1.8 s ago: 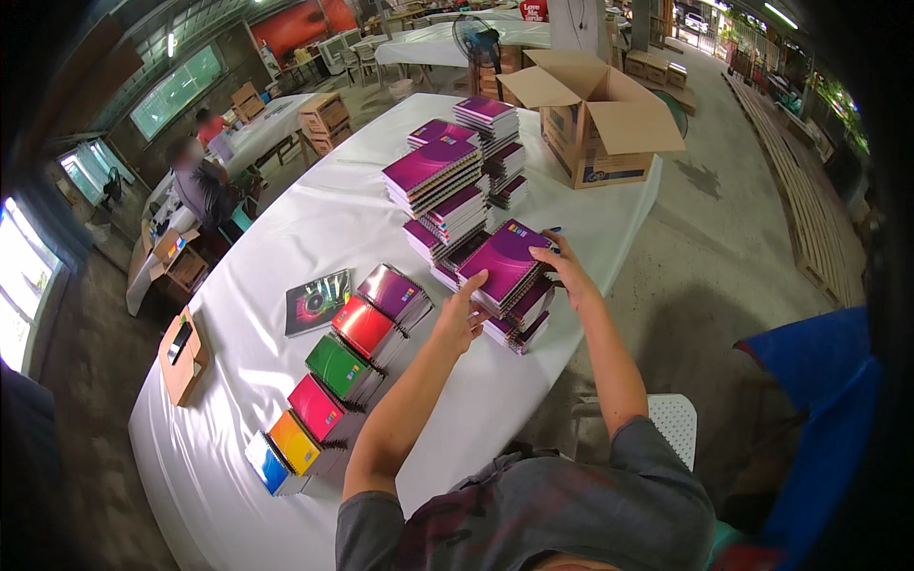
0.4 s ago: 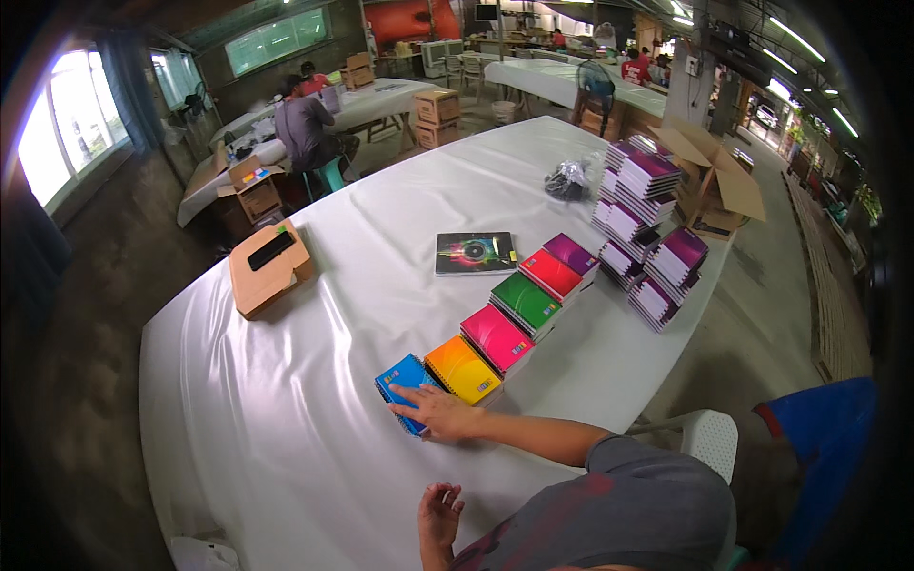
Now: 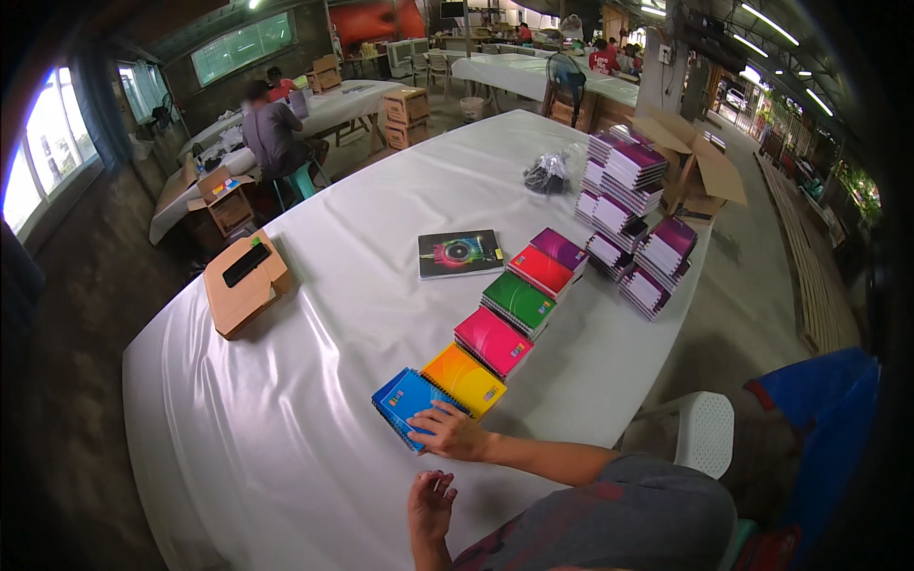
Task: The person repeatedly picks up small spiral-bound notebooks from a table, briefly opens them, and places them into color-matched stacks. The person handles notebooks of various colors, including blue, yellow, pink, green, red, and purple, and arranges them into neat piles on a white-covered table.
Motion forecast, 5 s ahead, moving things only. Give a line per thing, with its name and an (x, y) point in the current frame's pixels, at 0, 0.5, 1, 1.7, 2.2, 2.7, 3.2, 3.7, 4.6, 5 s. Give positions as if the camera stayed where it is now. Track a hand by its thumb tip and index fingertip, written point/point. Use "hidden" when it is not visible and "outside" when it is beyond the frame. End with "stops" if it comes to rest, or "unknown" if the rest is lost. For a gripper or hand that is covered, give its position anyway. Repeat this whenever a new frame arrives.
blue spiral notebook: (416, 405) (426, 410) (409, 408) (503, 503) (476, 504) (434, 461) (422, 450) (446, 437) (517, 425) (517, 422)
yellow spiral notebook: (466, 378) (466, 378) (466, 378) (463, 379) (458, 376) (420, 342) (506, 533) (438, 472) (495, 450) (503, 452)
pink spiral notebook: (494, 340) (494, 340) (494, 340) (494, 340) (494, 340) (494, 340) (494, 340) (494, 340) (494, 337) (544, 441)
left hand: (422, 477)/(429, 478) (417, 479)/(426, 479) (399, 501)/(430, 461) (516, 529)/(497, 511) (473, 534)/(467, 501) (423, 476)/(418, 448) (417, 483)/(408, 440) (434, 494)/(449, 469) (454, 453)/(490, 433) (526, 465)/(526, 449)
right hand: (423, 454)/(412, 434) (429, 444)/(418, 436) (422, 444)/(407, 428) (491, 401)/(465, 387) (480, 391)/(467, 371) (473, 343)/(457, 317) (599, 495)/(569, 492) (506, 513)/(466, 497) (526, 326)/(521, 314) (541, 409)/(533, 413)

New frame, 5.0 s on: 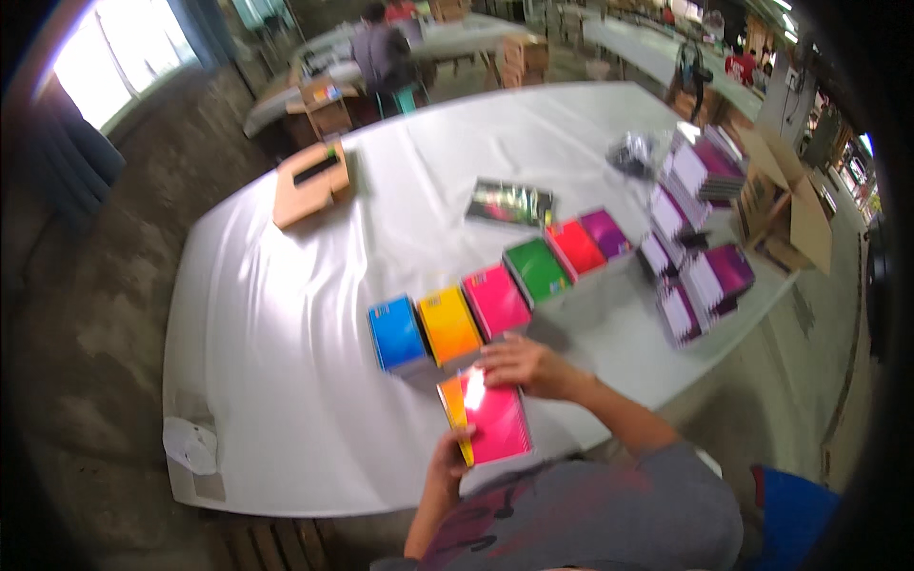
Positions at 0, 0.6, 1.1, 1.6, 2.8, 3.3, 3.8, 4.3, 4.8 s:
yellow spiral notebook: (453, 407) (482, 413) (468, 419) (469, 417) (486, 409) hidden hidden hidden hidden
pink spiral notebook: (494, 415) (503, 426) (488, 429) (489, 428) (505, 409) (559, 377) (574, 404) (582, 376) (582, 377)
green spiral notebook: (537, 268) (537, 268) (537, 268) (537, 268) (540, 270) (548, 396) (551, 403) (556, 379) (558, 379)
left hand: (469, 430)/(481, 415) (490, 437)/(498, 423) (478, 441)/(483, 430) (479, 438)/(487, 427) (497, 422)/(499, 407) (531, 415)/(548, 399) (548, 421)/(556, 404) (551, 392)/(562, 381) (553, 394)/(563, 379)
right hand: (503, 383)/(491, 383) (549, 302)/(533, 284) (549, 302)/(531, 284) (547, 300)/(532, 286) (554, 294)/(541, 273) (570, 434)/(552, 430) (598, 291)/(593, 243) (603, 285)/(593, 243) (584, 278)/(569, 263)

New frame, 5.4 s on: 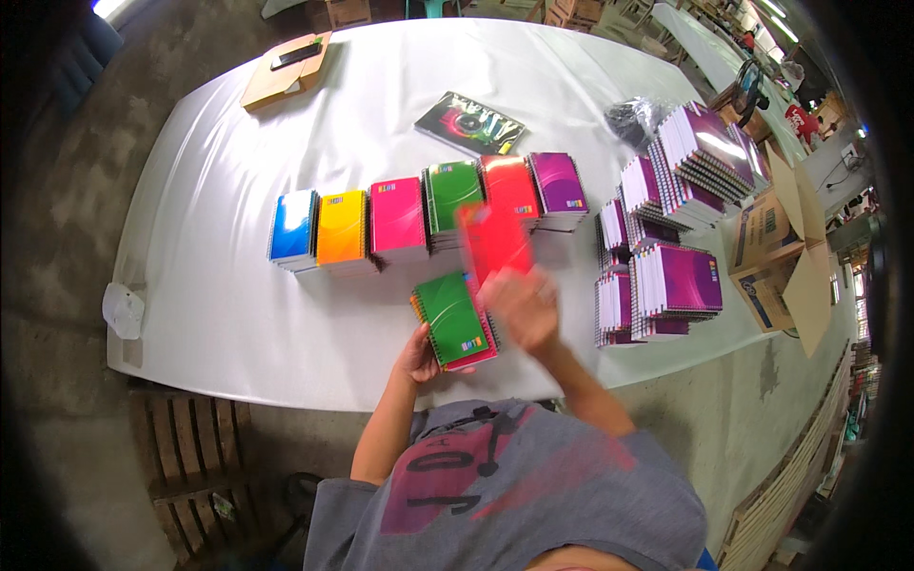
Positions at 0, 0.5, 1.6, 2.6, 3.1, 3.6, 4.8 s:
green spiral notebook: (451, 318) (434, 290) (422, 327) (414, 315) hidden hidden hidden
red spiral notebook: (496, 247) (457, 330) (458, 349) (452, 330) (466, 326) (463, 303) hidden
green spiral notebook: (454, 193) (454, 193) (428, 205) (444, 189) (449, 190) (428, 325) (462, 343)
red spiral notebook: (510, 184) (510, 184) (510, 184) (486, 236) (432, 327) (412, 336) (432, 312)
pink spiral notebook: (397, 214) (397, 214) (397, 214) (397, 214) (397, 214) (397, 214) (436, 365)
left hand: (426, 325)/(458, 316) (443, 338)/(464, 328) (420, 341)/(448, 336) (415, 323)/(439, 320) (422, 336)/(438, 326) (423, 342)/(443, 334) (407, 357)/(430, 345)
right hand: (502, 310)/(487, 291) (571, 229)/(562, 185) (490, 216)/(481, 202) (489, 297)/(473, 282) (457, 221)/(451, 192) (434, 362)/(425, 344) (561, 216)/(553, 192)

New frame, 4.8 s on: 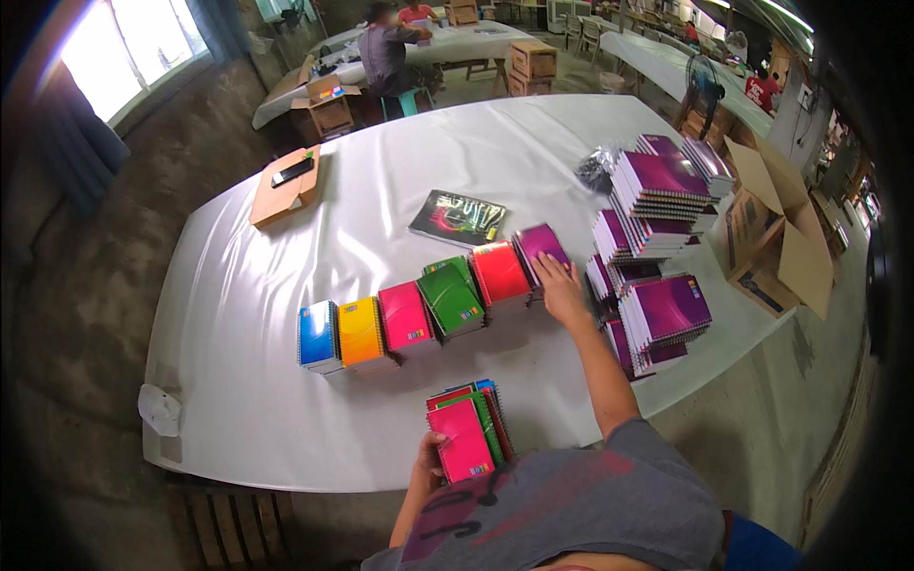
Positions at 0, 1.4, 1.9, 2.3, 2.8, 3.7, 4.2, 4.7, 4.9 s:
bundle of spiral notebooks with purple cover: (543, 253) (488, 375) (489, 382) (491, 384) (494, 382) (493, 378) (493, 378) (487, 381) (489, 386)
left hand: (436, 438)/(455, 425) (500, 400)/(454, 349) (508, 404)/(470, 362) (508, 403)/(472, 369) (505, 401)/(470, 369) (503, 397)/(469, 358) (490, 402)/(465, 390) (479, 406)/(463, 370) (487, 416)/(471, 375)
right hand: (549, 284)/(536, 265) (495, 403)/(496, 344) (496, 410)/(499, 360) (508, 424)/(527, 371) (511, 414)/(525, 392) (504, 402)/(516, 359) (504, 400)/(517, 361) (498, 407)/(502, 359) (502, 417)/(509, 369)

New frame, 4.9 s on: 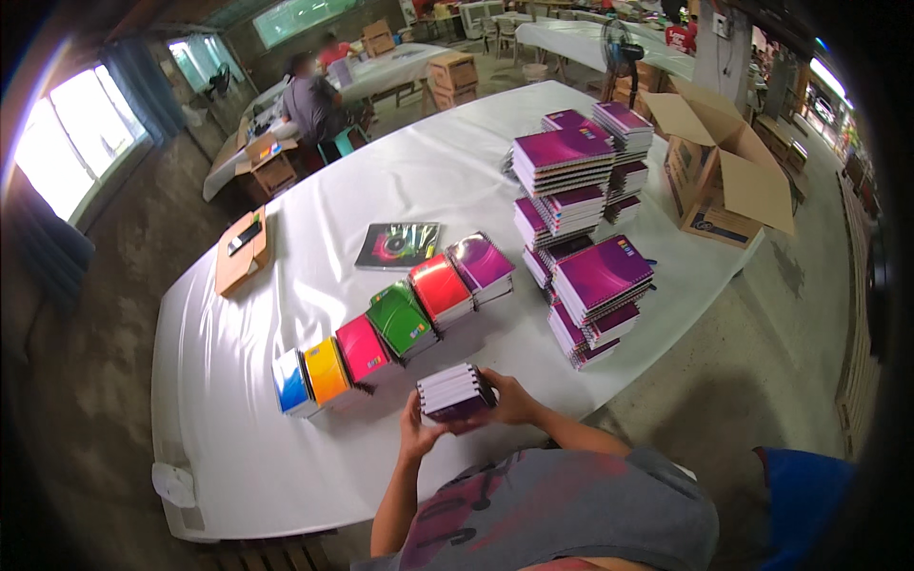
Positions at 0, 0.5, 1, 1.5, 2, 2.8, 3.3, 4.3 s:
bundle of spiral notebooks with purple cover: (454, 394) (634, 247) (616, 241) (609, 253) stops
blue spiral notebook: (290, 380) (290, 380) (290, 380) (290, 380) (290, 380) (290, 380) (270, 420) (283, 434)
yellow spiral notebook: (326, 370) (326, 370) (326, 370) (326, 370) (326, 370) (326, 370) (326, 370) (305, 428)
left hand: (461, 422)/(437, 387) (618, 256)/(572, 227) (587, 301)/(581, 278) (574, 315)/(581, 296) (564, 313)/(583, 286) (374, 490)/(365, 469) (289, 486)/(314, 462) (300, 442)/(321, 418)
right hand: (473, 420)/(470, 373) (652, 243)/(644, 218) (628, 230)/(617, 220) (617, 247)/(612, 241) (640, 221)/(624, 219) (308, 411)/(290, 390) (286, 408)/(275, 402) (322, 464)/(308, 456)

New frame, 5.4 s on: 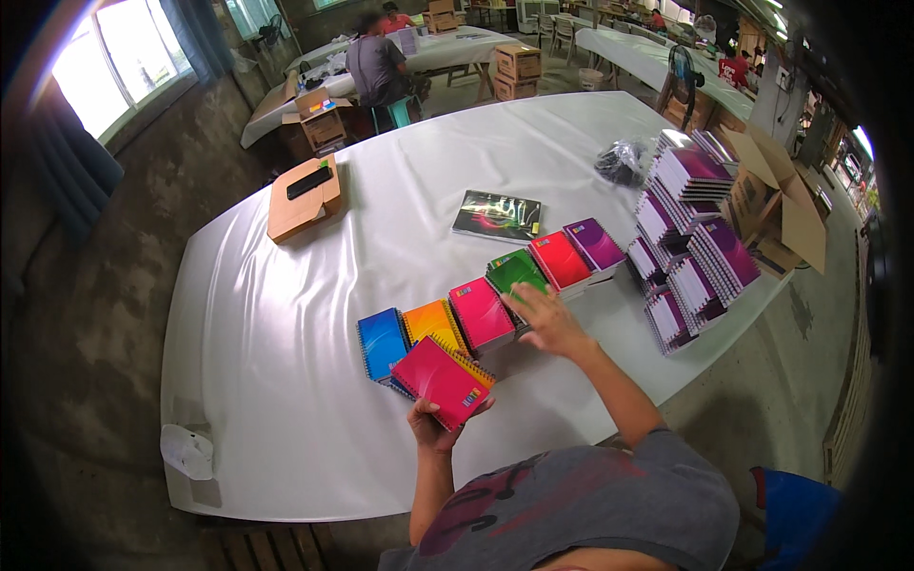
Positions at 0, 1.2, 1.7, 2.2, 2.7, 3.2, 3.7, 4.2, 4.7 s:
pink spiral notebook: (440, 383) (493, 355) hidden hidden hidden hidden hidden hidden hidden
green spiral notebook: (520, 278) (538, 369) (565, 368) hidden hidden hidden hidden hidden hidden
red spiral notebook: (560, 260) (558, 258) (537, 374) (517, 360) (461, 369) (451, 372) hidden hidden hidden
purple spiral notebook: (596, 244) (596, 244) (594, 246) (562, 325) (505, 380) (493, 379) (501, 399) (471, 399) hidden
green spiral notebook: hidden (526, 280) (526, 280) (526, 280) (521, 282) (510, 277) (474, 424) (447, 420) (374, 421)
pink spiral notebook: (481, 313) (481, 313) (481, 313) (481, 313) (481, 313) (481, 313) (481, 313) (472, 308) (415, 422)
left hand: (440, 406)/(455, 359) (507, 374)/(539, 354) (516, 389)/(544, 354) (498, 377)/(519, 353) (481, 395)/(493, 367) (447, 386)/(474, 361) (449, 426)/(482, 394) (421, 421)/(442, 396) (392, 433)/(407, 406)
right hand: (522, 336)/(511, 313) (581, 274)/(578, 267) (600, 272)/(585, 253) (569, 367)/(559, 360) (539, 307)/(529, 280) (545, 282)/(537, 267) (480, 344)/(460, 325) (492, 314)/(480, 300) (442, 361)/(435, 344)

